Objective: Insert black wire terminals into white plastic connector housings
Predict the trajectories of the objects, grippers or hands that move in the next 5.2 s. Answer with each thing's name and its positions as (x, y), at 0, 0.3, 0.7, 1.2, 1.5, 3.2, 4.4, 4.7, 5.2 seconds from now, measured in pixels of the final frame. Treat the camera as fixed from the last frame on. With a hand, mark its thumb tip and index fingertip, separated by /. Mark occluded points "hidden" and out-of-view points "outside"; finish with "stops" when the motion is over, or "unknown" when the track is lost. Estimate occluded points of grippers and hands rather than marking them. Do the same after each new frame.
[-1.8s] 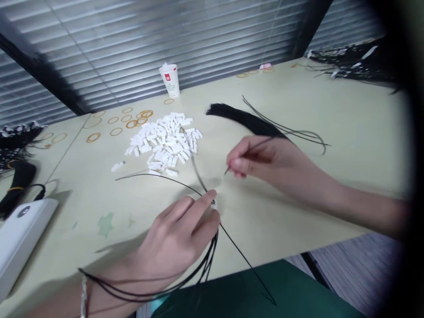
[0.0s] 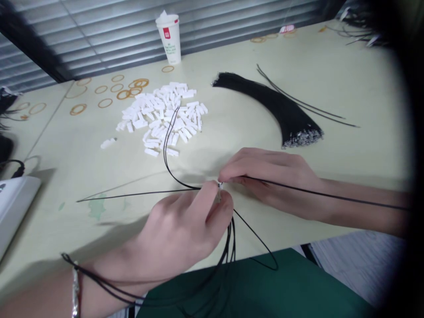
black wire with terminal: (311, 193) (312, 193) (313, 191) (314, 191) (317, 185) (236, 144) (230, 134) (228, 130) (228, 131)
black wire with terminal: (296, 101) (296, 101) (296, 101) (296, 101) (296, 101) hidden (308, 176) (306, 198) (307, 215)
black wire with terminal: (303, 108) (303, 108) (303, 108) (303, 108) (303, 108) hidden (308, 179) (306, 201) (307, 218)
left hand: (208, 199)/(222, 198) (207, 199)/(222, 197) (206, 201)/(220, 197) (206, 201)/(221, 196) (205, 201)/(222, 197) (199, 209)/(217, 192) (196, 208)/(218, 193) stops
right hand: (244, 179)/(225, 187) (243, 179)/(226, 188) (247, 179)/(226, 188) (245, 177)/(227, 189) (243, 176)/(229, 190) (330, 82)/(317, 85) (234, 176)/(219, 178) (232, 182)/(217, 189) (231, 187)/(221, 194)

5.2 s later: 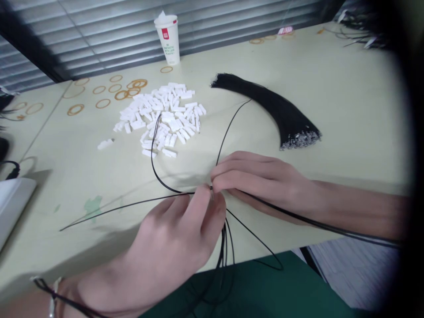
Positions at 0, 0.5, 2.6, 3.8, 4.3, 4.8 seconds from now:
black wire with terminal: (226, 133) (225, 131) (233, 144) (237, 132) (240, 131) (241, 126)
black wire with terminal: (305, 219) (309, 235) (280, 178) (306, 147) (311, 142) (310, 140)
black wire with terminal: (305, 222) (306, 249) hidden (297, 193) (298, 179) (295, 197)
right hand: (228, 190)/(219, 197) (228, 185)/(211, 191) unknown

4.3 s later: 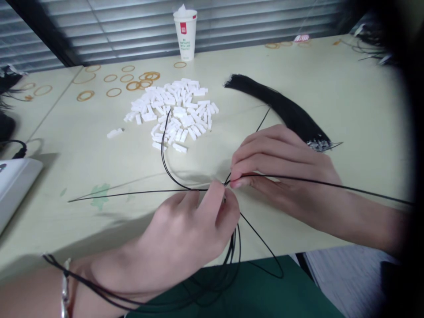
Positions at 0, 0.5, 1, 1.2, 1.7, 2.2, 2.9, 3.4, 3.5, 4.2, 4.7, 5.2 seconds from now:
white connector housing with black wires: (225, 187) (225, 187) (224, 187) (225, 187) (224, 186) (225, 187) (230, 184) (252, 195) (261, 232) (191, 170) (149, 123) hidden
black wire with terminal: (256, 131) (259, 126) (255, 130) (255, 130) (259, 128) (260, 129) (271, 157) hidden hidden hidden hidden hidden
black wire with terminal: (331, 148) (331, 146) (330, 145) (330, 145) (332, 146) (333, 145) (290, 182) hidden hidden hidden hidden hidden
black wire with terminal: (318, 182) (311, 200) (306, 222) (306, 219) (306, 221) (305, 229) (413, 146) hidden hidden hidden hidden hidden
left hand: (205, 205)/(226, 193) (206, 206)/(225, 195) (206, 206)/(225, 195) (206, 206)/(225, 194) (206, 206)/(226, 194) (206, 207)/(224, 195) (208, 207)/(229, 200) (244, 226)/(255, 205) (242, 239)/(267, 241) (201, 151)/(178, 130) (124, 105)/(133, 102) (148, 118)/(152, 117)
right hand: (242, 180)/(239, 185) (238, 174)/(234, 177) (242, 175)/(232, 177) (243, 176)/(232, 178) (241, 175)/(231, 178) (238, 179)/(229, 179) (334, 156)/(338, 144) (278, 214)/(246, 175) (245, 254)/(200, 179) (285, 73)/(259, 134) (319, 30)/(284, 64) (404, 4)/(376, 12)

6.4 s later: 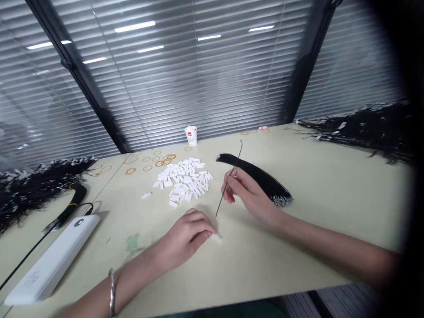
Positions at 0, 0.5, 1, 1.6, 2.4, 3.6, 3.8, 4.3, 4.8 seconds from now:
black wire with terminal: (230, 177) (233, 179) (226, 192) (234, 197) (234, 198) (204, 196) (203, 197) stops
left hand: (211, 232)/(221, 236) (211, 227)/(217, 226) (214, 227)/(215, 233) (219, 238)/(217, 241) stops
right hand: (230, 177)/(229, 186) (231, 185)/(232, 193) (216, 219)/(216, 223) (225, 226)/(228, 229) (225, 225)/(228, 228) (225, 228)/(228, 233) (236, 208)/(235, 205) (276, 190)/(285, 194) (285, 173)/(292, 175)

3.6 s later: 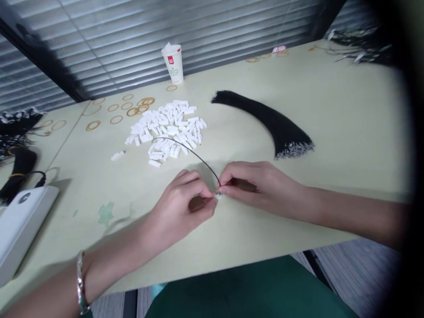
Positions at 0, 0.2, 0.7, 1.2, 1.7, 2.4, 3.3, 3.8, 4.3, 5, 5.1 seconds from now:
black wire with terminal: (192, 151) (191, 152) (189, 149) (188, 148) (190, 149) (186, 145) (187, 150) (187, 149) (182, 145) (189, 146) (189, 145)
black wire with terminal: hidden hidden hidden (275, 93) hidden (276, 147) (268, 152) (255, 176) (133, 187) (174, 163) (176, 160)
left hand: (212, 199)/(213, 204) (212, 199)/(213, 204) (213, 197)/(211, 204) (212, 196)/(211, 204) (213, 198)/(210, 206) (212, 199)/(212, 205) (212, 199)/(214, 201) (217, 206)/(211, 209) (217, 203)/(214, 206) (212, 199)/(212, 204) (212, 199)/(211, 203)
right hand: (222, 188)/(225, 193) (239, 163)/(235, 158) (287, 135)/(296, 140) (310, 108)/(318, 110) outside (217, 189)/(217, 191) (234, 189)/(223, 197) (225, 226)/(219, 246) (216, 230)/(201, 230) (217, 185)/(216, 189) (216, 188)/(216, 189)

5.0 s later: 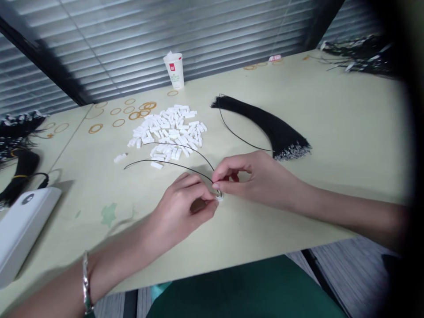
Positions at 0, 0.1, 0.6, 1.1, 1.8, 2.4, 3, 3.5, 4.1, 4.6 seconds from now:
black wire with terminal: (177, 164) (179, 162) (190, 158) (187, 161) (178, 170) (177, 172) (178, 170) (176, 178) (187, 149) (188, 151)
right hand: (218, 186)/(218, 190) (217, 189)/(217, 190) (218, 187)/(221, 190) (219, 188)/(222, 190) (219, 191)/(221, 192) (219, 190)/(220, 193) (220, 189)/(222, 193) (222, 190)/(222, 193) (219, 168)/(219, 171) (264, 144)/(276, 151)

